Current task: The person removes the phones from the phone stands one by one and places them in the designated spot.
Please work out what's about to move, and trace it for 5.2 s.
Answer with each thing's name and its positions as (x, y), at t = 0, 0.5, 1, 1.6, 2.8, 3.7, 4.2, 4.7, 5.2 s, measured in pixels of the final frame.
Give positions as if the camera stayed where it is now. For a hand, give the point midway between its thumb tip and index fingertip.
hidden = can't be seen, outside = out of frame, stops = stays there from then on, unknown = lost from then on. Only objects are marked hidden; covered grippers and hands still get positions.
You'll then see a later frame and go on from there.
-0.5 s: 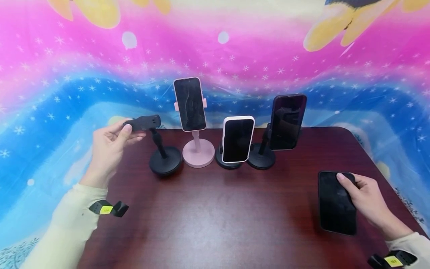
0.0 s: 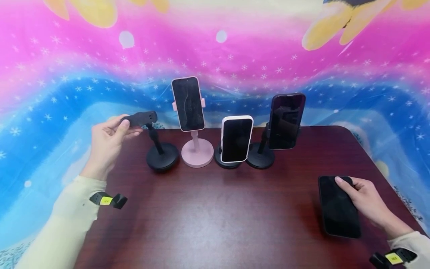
black phone: (339, 206) (339, 209) (341, 213) (349, 218) (361, 220) (367, 224) (368, 225) (364, 225) (364, 225)
left hand: (135, 117) (137, 116) (138, 118) (137, 118) (136, 117) (136, 118) (135, 130) (144, 142) (151, 152)
right hand: (339, 187) (343, 194) (346, 198) (350, 200) (368, 203) (369, 204) (369, 206) (367, 206) (373, 199)

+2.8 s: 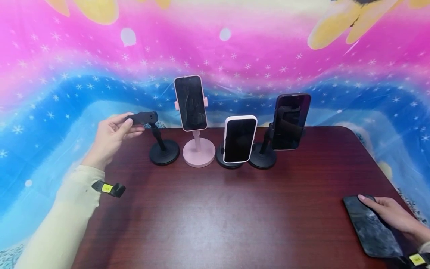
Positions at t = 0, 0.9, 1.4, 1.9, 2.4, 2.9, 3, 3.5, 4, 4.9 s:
black phone: (371, 226) (377, 230) (379, 231) (372, 229) stops
left hand: (138, 117) (137, 117) (136, 129) (145, 141) (152, 152) (161, 157) (164, 159) (171, 164) (178, 167) (184, 165)
right hand: (371, 205) (372, 206) (372, 207) (370, 208) (376, 201) (358, 191) (354, 190) (324, 188) (307, 185) (272, 182)

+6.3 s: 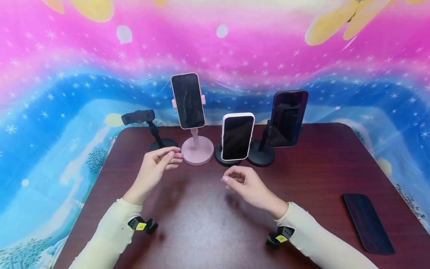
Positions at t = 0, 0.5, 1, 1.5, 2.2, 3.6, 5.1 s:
pink phone stand: (195, 135) (195, 135) (195, 135) (195, 135) (195, 135) (191, 139) (194, 172)
phone in pink case: (188, 101) (188, 101) (188, 101) (188, 101) (188, 100) (183, 103) (194, 126)
left hand: (180, 151) (178, 143) (178, 135) (177, 124) (177, 106) (174, 110) (181, 134)
right hand: (225, 180) (204, 165) (199, 148) (199, 123) (203, 105) (201, 105) (215, 127)

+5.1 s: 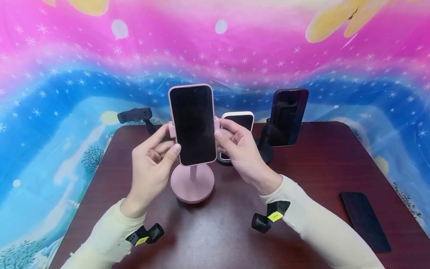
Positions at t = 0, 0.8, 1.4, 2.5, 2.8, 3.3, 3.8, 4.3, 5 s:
pink phone stand: (193, 172) (215, 183) (227, 187) (239, 192) stops
phone in pink case: (193, 125) (220, 140) (238, 146) (250, 154) stops
left hand: (179, 134) (202, 147) (219, 153) (233, 159) (231, 157) (231, 156) (231, 156) (232, 156) (236, 147)
right hand: (214, 126) (240, 143) (257, 151) (269, 158) (268, 157) (265, 146) (257, 135) (249, 133) (249, 133)

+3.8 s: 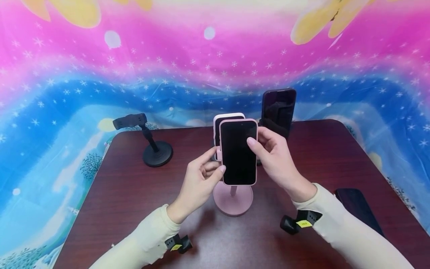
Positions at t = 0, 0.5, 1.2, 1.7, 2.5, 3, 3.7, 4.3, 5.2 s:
left hand: (224, 157) (224, 156) (227, 148) stops

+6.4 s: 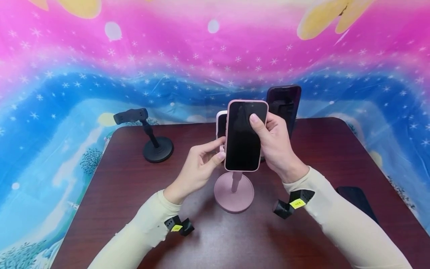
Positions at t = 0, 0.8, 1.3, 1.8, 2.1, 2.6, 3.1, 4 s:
phone in pink case: (245, 135) (245, 133) (245, 131) (246, 129) (246, 128) (246, 127) stops
right hand: (249, 115) (250, 113) (251, 110) (252, 108) (251, 107) (252, 105) (253, 104) (256, 100)

